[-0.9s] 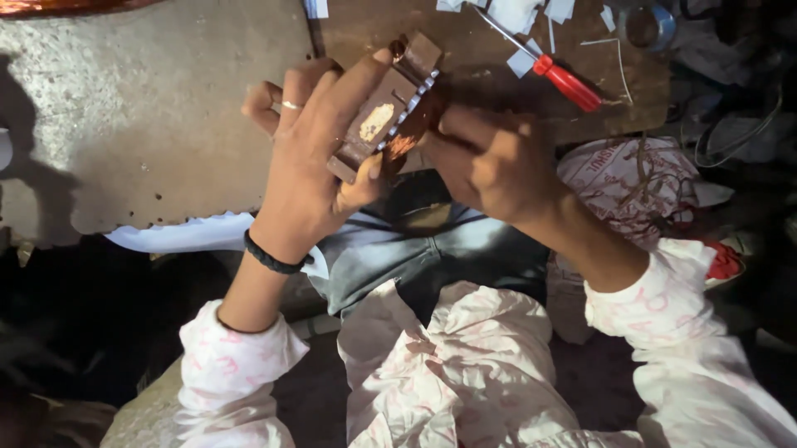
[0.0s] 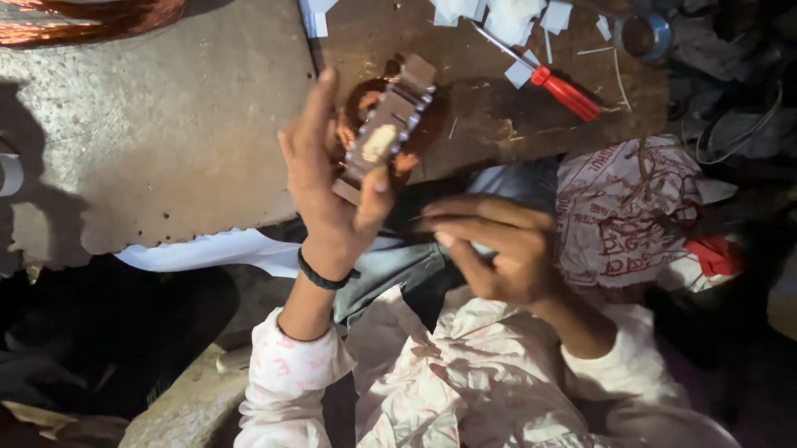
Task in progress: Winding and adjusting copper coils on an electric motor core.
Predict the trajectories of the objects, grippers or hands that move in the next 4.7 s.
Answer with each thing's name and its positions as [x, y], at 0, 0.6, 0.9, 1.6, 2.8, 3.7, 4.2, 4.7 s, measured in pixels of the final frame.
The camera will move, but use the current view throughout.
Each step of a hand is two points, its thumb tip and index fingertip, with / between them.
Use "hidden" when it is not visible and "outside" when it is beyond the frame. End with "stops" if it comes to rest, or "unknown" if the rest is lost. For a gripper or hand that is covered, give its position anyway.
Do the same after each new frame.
motor core with copper coils: [387, 127] [379, 89] [388, 112] [368, 91] [381, 105] [381, 105] [373, 117] [372, 124]
left hand: [390, 170]/[318, 90] [372, 66]/[381, 41] [412, 88]/[409, 54] outside/[360, 25] [411, 69]/[408, 39] [411, 66]/[407, 50] [396, 61]/[400, 34] [404, 136]/[408, 81]
right hand: [454, 230]/[439, 203] [398, 179]/[375, 152] [391, 192]/[375, 156] [401, 152]/[380, 138] [460, 191]/[442, 164] [429, 161]/[393, 111] [431, 160]/[389, 158] [497, 138]/[489, 99]

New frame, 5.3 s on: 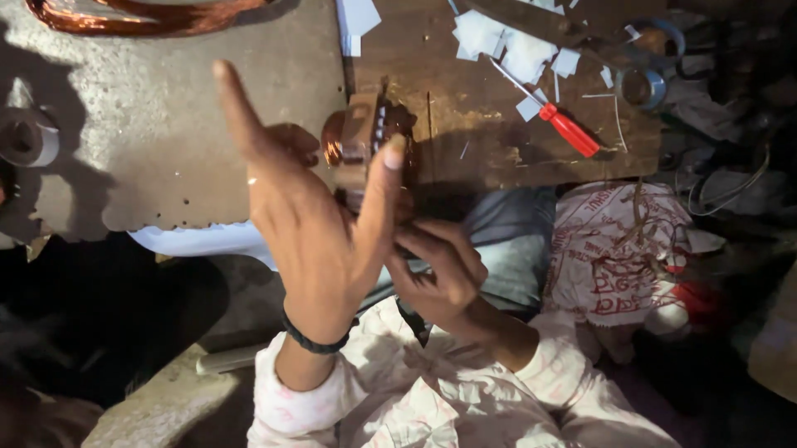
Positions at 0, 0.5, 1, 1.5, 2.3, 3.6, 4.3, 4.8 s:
motor core with copper coils: [367, 143] [386, 157] [389, 155] [399, 143] [420, 132] [413, 140] [416, 143] [412, 152]
left hand: [396, 140]/[225, 70] [397, 105]/[405, 94] [427, 102]/[430, 110] [424, 75]/[435, 84] [467, 107]/[462, 90] [435, 89]/[428, 118] [442, 107]/[444, 98] [448, 112]/[448, 108]
right hand: [391, 236]/[404, 225] [461, 229]/[446, 224] [427, 200]/[393, 186] [419, 186]/[394, 176] [442, 199]/[422, 168] [421, 213]/[419, 180] [509, 197]/[517, 156] [427, 213]/[416, 199]

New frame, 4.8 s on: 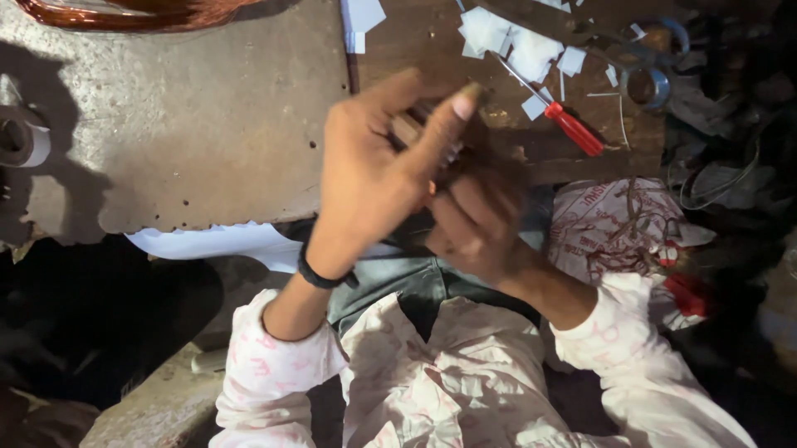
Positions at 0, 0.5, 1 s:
motor core with copper coils: [426, 142] [423, 118] [425, 123]
left hand: [466, 100]/[463, 97] [379, 89]/[378, 43] [444, 216]/[410, 160]
right hand: [439, 203]/[428, 189] [437, 182]/[444, 158] [442, 224]/[442, 135]

